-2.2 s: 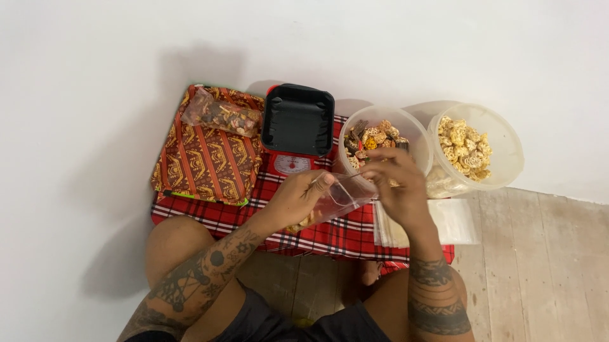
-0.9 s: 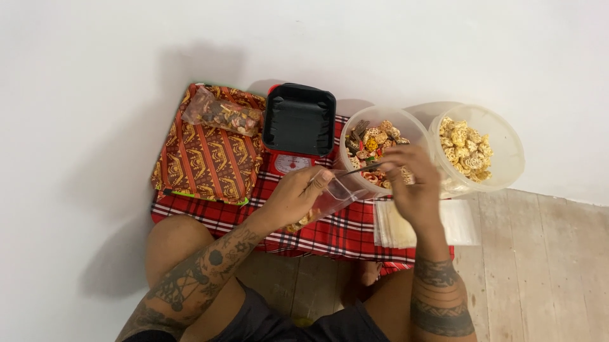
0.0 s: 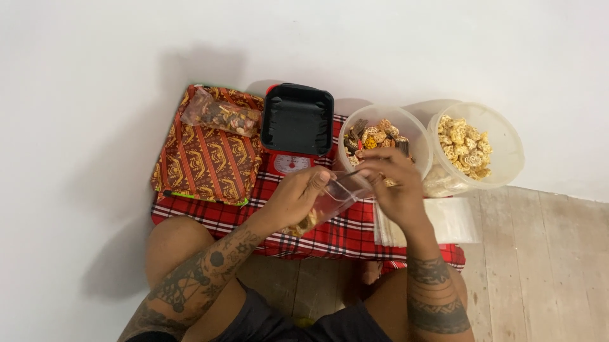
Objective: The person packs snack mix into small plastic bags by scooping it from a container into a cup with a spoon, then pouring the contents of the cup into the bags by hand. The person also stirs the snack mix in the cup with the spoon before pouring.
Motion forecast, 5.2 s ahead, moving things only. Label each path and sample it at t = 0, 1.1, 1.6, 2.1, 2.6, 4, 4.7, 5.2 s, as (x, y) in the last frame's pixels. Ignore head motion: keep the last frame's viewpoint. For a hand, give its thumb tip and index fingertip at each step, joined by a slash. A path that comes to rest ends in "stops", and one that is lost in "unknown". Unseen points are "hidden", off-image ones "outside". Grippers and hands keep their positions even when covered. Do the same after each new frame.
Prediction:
metal spoon: (341, 179) (341, 179) (333, 184) (331, 188) (333, 187) (422, 143) (400, 146) (416, 145)
left hand: (326, 169)/(334, 185) (327, 172)/(333, 184) (326, 172)/(331, 185) (322, 165)/(327, 194) (327, 171)/(330, 194) (325, 173)/(331, 187) (324, 171)/(335, 184) (323, 169)/(329, 186)
right hand: (359, 172)/(356, 169) (359, 172)/(353, 168) (349, 175)/(345, 172) (348, 179)/(346, 176) (351, 180)/(347, 176) (480, 142)/(476, 145) (426, 143)/(420, 142) (444, 140)/(439, 134)

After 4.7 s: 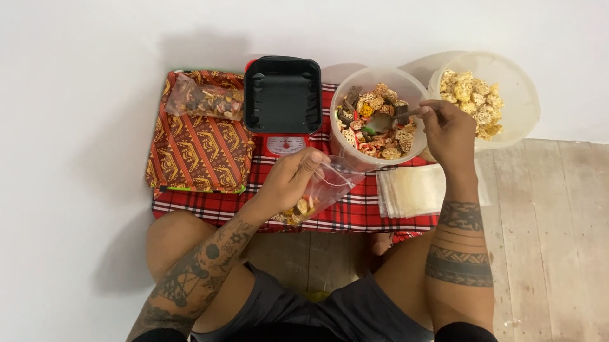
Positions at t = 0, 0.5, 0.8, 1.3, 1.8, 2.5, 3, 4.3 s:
clear zip bag partly filled with snack mix: (321, 190) (316, 192) (316, 197) (302, 171) (309, 186) (311, 189) (312, 188) (316, 195)
metal spoon: (400, 116) (417, 113) (422, 106) (411, 116) (401, 114) (407, 117) (411, 118) (357, 141)
left hand: (314, 153)/(329, 164) (314, 150)/(324, 167) (309, 147)/(330, 166) (249, 116)/(293, 126) (290, 126)/(317, 148) (292, 127)/(320, 150) (294, 129)/(321, 151) (315, 142)/(325, 162)
right hand: (428, 110)/(422, 109) (448, 104)/(442, 98) (450, 101)/(445, 94) (437, 109)/(432, 105) (429, 108)/(424, 104) (436, 108)/(430, 104) (441, 108)/(435, 105) (388, 128)/(377, 125)

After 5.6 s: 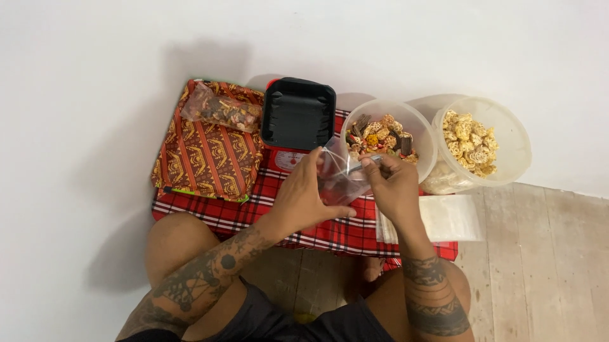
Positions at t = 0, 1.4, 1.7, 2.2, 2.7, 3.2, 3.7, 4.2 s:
metal spoon: (349, 171) (347, 168) (337, 180) (337, 180) (347, 172) stops
left hand: (352, 211)/(320, 149) (340, 198)/(330, 160) (341, 205)/(333, 157) stops
right hand: (367, 162)/(359, 160) (373, 159)/(372, 155) (353, 174)/(350, 171) (349, 180)/(347, 176) (372, 164)/(368, 162) (374, 160)/(370, 158) (382, 157)/(378, 154) (373, 166)/(370, 161)

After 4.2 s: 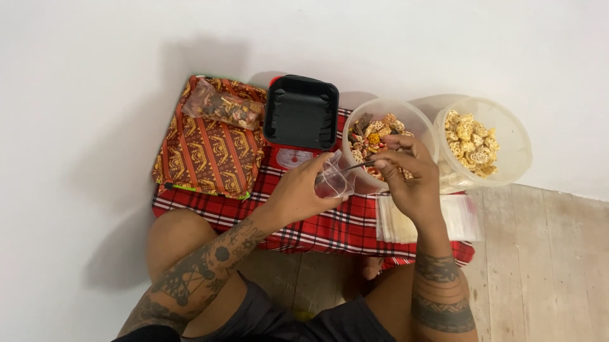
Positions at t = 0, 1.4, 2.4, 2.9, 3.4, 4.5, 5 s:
metal spoon: (350, 168) (340, 176) (336, 179) stops
left hand: (343, 200)/(332, 154) (343, 203)/(334, 155) (345, 203)/(339, 167) (341, 199)/(337, 159) (330, 204)/(333, 160) (330, 201)/(334, 156) (328, 198)/(332, 156)
right hand: (375, 162)/(372, 157) (356, 174)/(351, 166) (352, 173)/(348, 170) (348, 176)/(344, 171) (344, 178)/(337, 174) stops

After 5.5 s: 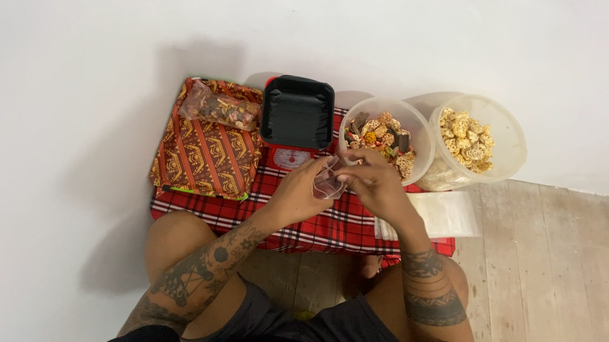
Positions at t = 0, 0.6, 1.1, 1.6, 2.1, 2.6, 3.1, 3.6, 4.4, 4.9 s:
clear zip bag partly filled with snack mix: (326, 183) (327, 183) (328, 181) (327, 180) (327, 182) (335, 196) (327, 189) stops
metal spoon: (331, 178) (335, 175) (338, 174) (342, 171) (346, 173) (335, 186) (337, 182) (343, 169) (337, 182) (335, 182)
left hand: (328, 200)/(331, 159) (332, 201)/(333, 155) (329, 199)/(331, 155) (327, 198)/(331, 153) (329, 201)/(332, 155) (337, 212)/(339, 174) (334, 204)/(326, 172) (342, 199)/(329, 161) (349, 207)/(334, 159) (345, 207)/(332, 157)
right hand: (341, 178)/(334, 174) (350, 171)/(346, 166) (351, 169)/(347, 166) (358, 167)/(355, 162) (362, 167)/(357, 164) (347, 184)/(342, 180) (350, 182)/(344, 177) (365, 163)/(363, 158) (346, 179)/(342, 177) (343, 181)/(338, 177)

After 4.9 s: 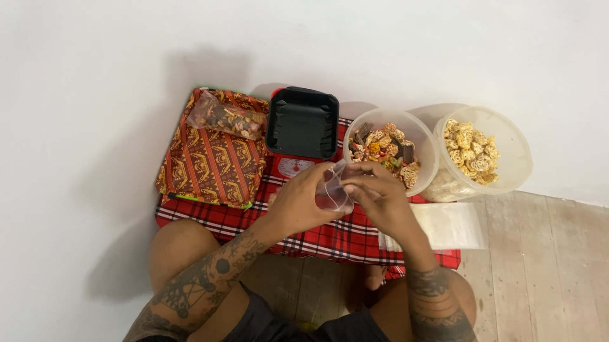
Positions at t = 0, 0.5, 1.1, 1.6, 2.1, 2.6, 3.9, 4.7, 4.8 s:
clear zip bag partly filled with snack mix: (330, 191) (330, 190) (328, 185) (330, 184) (325, 180) (325, 177) (329, 189) stops
metal spoon: (337, 188) (336, 187) (424, 140) (410, 152) (401, 148) (405, 150) (339, 186) (351, 182) (335, 193)
left hand: (348, 214)/(334, 163) (347, 210)/(332, 164) (344, 206)/(328, 161) (348, 207)/(333, 162) (346, 201)/(330, 162) (346, 197)/(327, 155) (343, 210)/(331, 162) (343, 208)/(334, 160) (341, 205)/(336, 163)
right hand: (345, 188)/(340, 183) (345, 187)/(341, 184) (478, 146)/(476, 143) (432, 148)/(429, 143) (425, 150)/(419, 144) (430, 150)/(424, 146) (354, 188)/(348, 180) (368, 179)/(366, 169) (344, 196)/(340, 186)

